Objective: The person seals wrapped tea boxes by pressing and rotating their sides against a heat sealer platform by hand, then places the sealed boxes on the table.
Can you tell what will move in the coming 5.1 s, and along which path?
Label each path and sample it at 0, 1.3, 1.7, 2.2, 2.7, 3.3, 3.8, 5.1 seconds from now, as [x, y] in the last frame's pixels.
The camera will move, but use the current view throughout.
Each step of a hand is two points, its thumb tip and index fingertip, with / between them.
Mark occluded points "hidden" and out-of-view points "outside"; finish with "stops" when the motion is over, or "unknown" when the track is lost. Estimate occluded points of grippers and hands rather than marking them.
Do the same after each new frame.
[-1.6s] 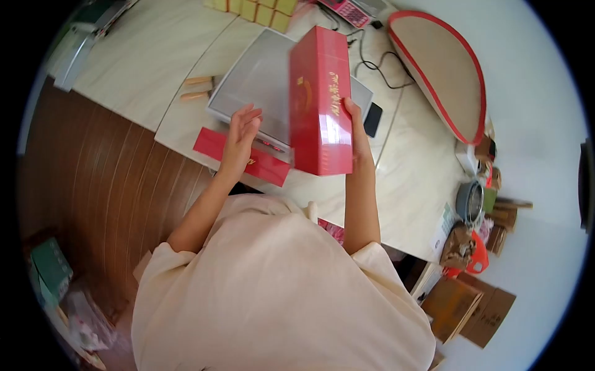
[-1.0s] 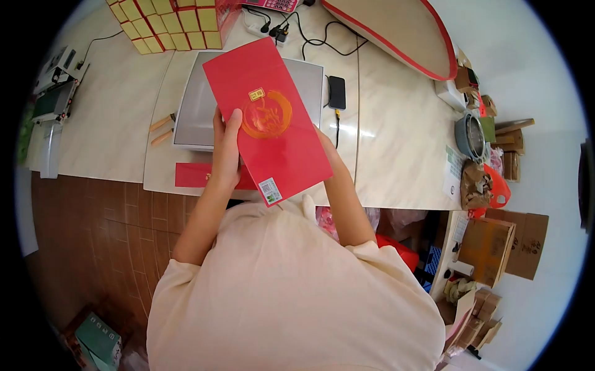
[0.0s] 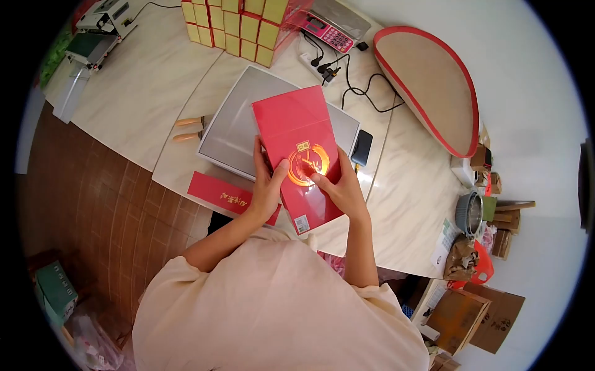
red wrapped tea box: [300, 156] [327, 192] [320, 186] [291, 171] [292, 144] [285, 144] [289, 97] [343, 174]
left hand: [287, 160]/[260, 137] [305, 180]/[310, 160] [264, 142]/[262, 131] [272, 153]/[257, 138] [263, 141]/[234, 130] [218, 161]/[210, 149] [212, 165]/[210, 157] [261, 157]/[268, 145]
right hand: [311, 176]/[330, 144] [307, 202]/[338, 173] [336, 187]/[325, 169] [333, 178]/[320, 168] [286, 182]/[311, 135] [279, 169]/[292, 121] [283, 112]/[294, 77] [353, 170]/[313, 158]

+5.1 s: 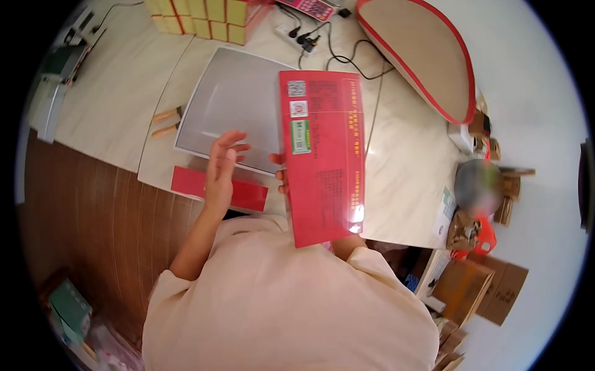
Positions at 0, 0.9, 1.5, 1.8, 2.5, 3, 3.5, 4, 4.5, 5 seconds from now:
red wrapped tea box: [323, 156] [328, 169] [280, 129] [262, 98] [305, 142] [338, 158] [338, 160] [391, 193] [390, 204] [381, 196]
red wrapped tea box: [219, 188] [219, 188] [219, 188] [219, 188] [219, 188] [219, 188] [219, 188] [219, 188] [220, 189] [219, 150]
left hand: [229, 147]/[238, 131] [288, 147]/[289, 119] [249, 120]/[244, 98] [223, 86]/[219, 70] [283, 128]/[262, 101] [330, 139]/[304, 116] [335, 144]/[300, 115] [257, 172]/[262, 163] [222, 202]/[233, 176] [216, 170]/[198, 160]
right hand: [333, 151]/[288, 140] [313, 189]/[340, 153] [267, 149]/[279, 110] [246, 117]/[261, 79] [333, 139]/[301, 131] [354, 158]/[328, 149] [365, 168]/[346, 165] [385, 200]/[407, 198] [377, 194]/[395, 189] [237, 201]/[271, 141]

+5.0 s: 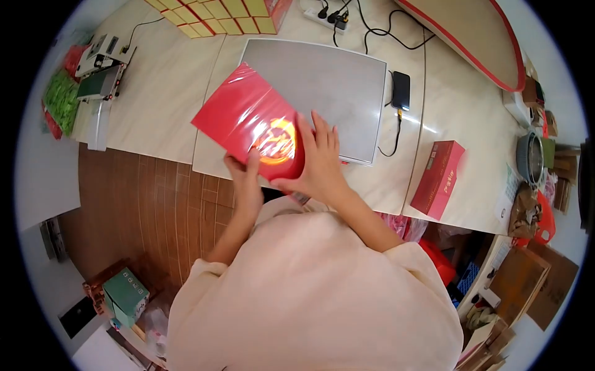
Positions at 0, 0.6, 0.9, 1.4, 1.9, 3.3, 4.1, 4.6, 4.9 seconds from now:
red wrapped tea box: [258, 132] [293, 115] [290, 111] [280, 64] [298, 82] [310, 127] [301, 98] [308, 100] [307, 105]
left hand: [254, 150]/[239, 143] [237, 150]/[219, 146] [235, 154]/[220, 148] [234, 152]/[226, 145] [241, 153]/[235, 143] [279, 127]/[269, 116] [267, 137]/[250, 125] [268, 148]/[269, 138] [267, 147]/[270, 140]
right hand: [276, 178]/[302, 115] [292, 141]/[280, 93] [290, 143]/[284, 84] [279, 82]/[270, 45] [295, 106]/[287, 65] [374, 129]/[363, 119] [303, 130]/[308, 82] [299, 134]/[312, 78] [298, 133]/[302, 84]

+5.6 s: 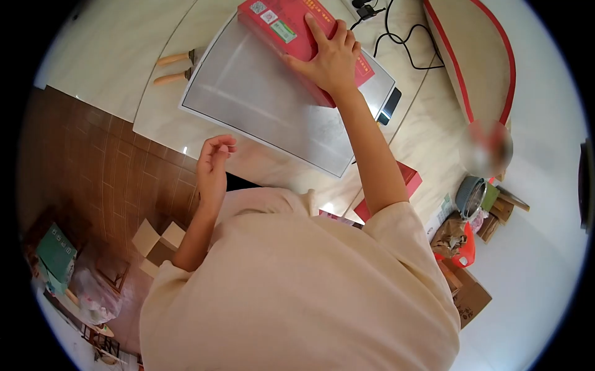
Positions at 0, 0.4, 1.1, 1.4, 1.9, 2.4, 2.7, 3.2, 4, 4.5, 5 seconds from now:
red wrapped tea box: [305, 45] [319, 117] [358, 197] [372, 207] [374, 195] [371, 182] [358, 156] [369, 144] [333, 207] [337, 187] [393, 207]
left hand: [223, 145]/[230, 138] [227, 151]/[234, 143] [313, 163]/[323, 149] [357, 190]/[357, 165] [382, 178]/[364, 146] [377, 177]/[363, 154] [362, 159]/[339, 114] [377, 155]/[341, 79] [315, 228]/[332, 238] [328, 178]/[338, 150] [299, 154]/[306, 143]
right hand: [289, 59]/[310, 20] [307, 147]/[324, 103] [337, 237]/[385, 205] [396, 220]/[384, 201] unknown

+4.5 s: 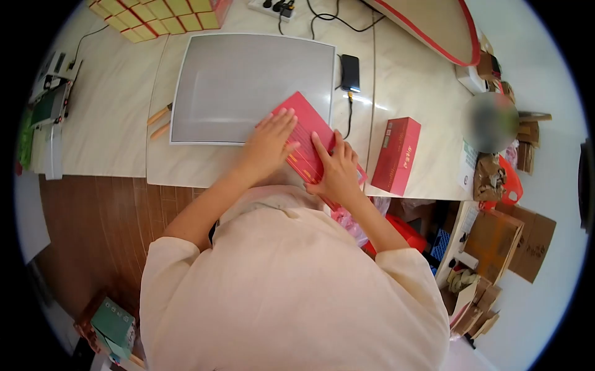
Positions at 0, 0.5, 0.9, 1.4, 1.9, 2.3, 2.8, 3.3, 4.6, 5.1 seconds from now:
red wrapped tea box: [311, 150] [383, 149] [438, 173] [416, 163] [418, 149] stops
left hand: [298, 145]/[295, 117] [249, 128]/[255, 119] [269, 161]/[275, 156] [277, 176]/[281, 172] [214, 125]/[221, 121] [107, 28]/[110, 16] unknown
right hand: [311, 182]/[315, 134] [390, 165]/[399, 142] [452, 187]/[439, 177] [420, 161]/[413, 156] [385, 88]/[392, 79] outside outside unknown

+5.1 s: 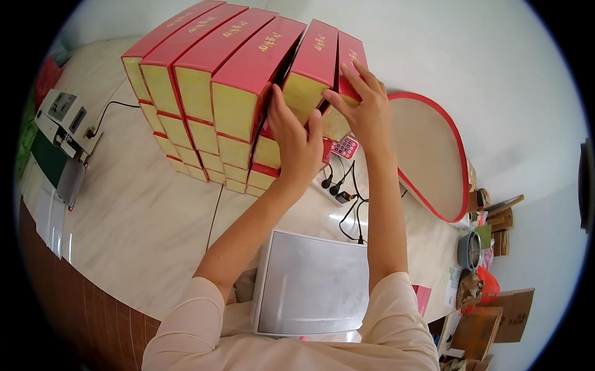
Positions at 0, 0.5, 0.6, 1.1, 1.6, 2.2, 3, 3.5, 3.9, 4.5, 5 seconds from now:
pair of red tea boxes with gold ends: [325, 74] [340, 81] [350, 90] [370, 268] [342, 299] [344, 300] [386, 304] [325, 299] [317, 311] [357, 306] [334, 308]
left hand: [316, 111]/[276, 87] [309, 66]/[313, 61] [330, 83]/[317, 68] [385, 335]/[375, 314] [367, 340]/[356, 326] [299, 317]/[283, 302] [350, 303]/[345, 297] [277, 302]/[273, 291] [270, 315]/[266, 303] [325, 304]/[312, 295] [284, 307]/[282, 292]
right hand: [326, 94]/[344, 69] [382, 82]/[358, 78] [392, 95]/[370, 90] [413, 257]/[396, 255] [366, 280]/[349, 280] [400, 274]/[385, 263] [435, 294]/[428, 280] [379, 287]/[371, 273] [370, 293]/[360, 280] [400, 293]/[395, 282] [378, 294]/[374, 281]

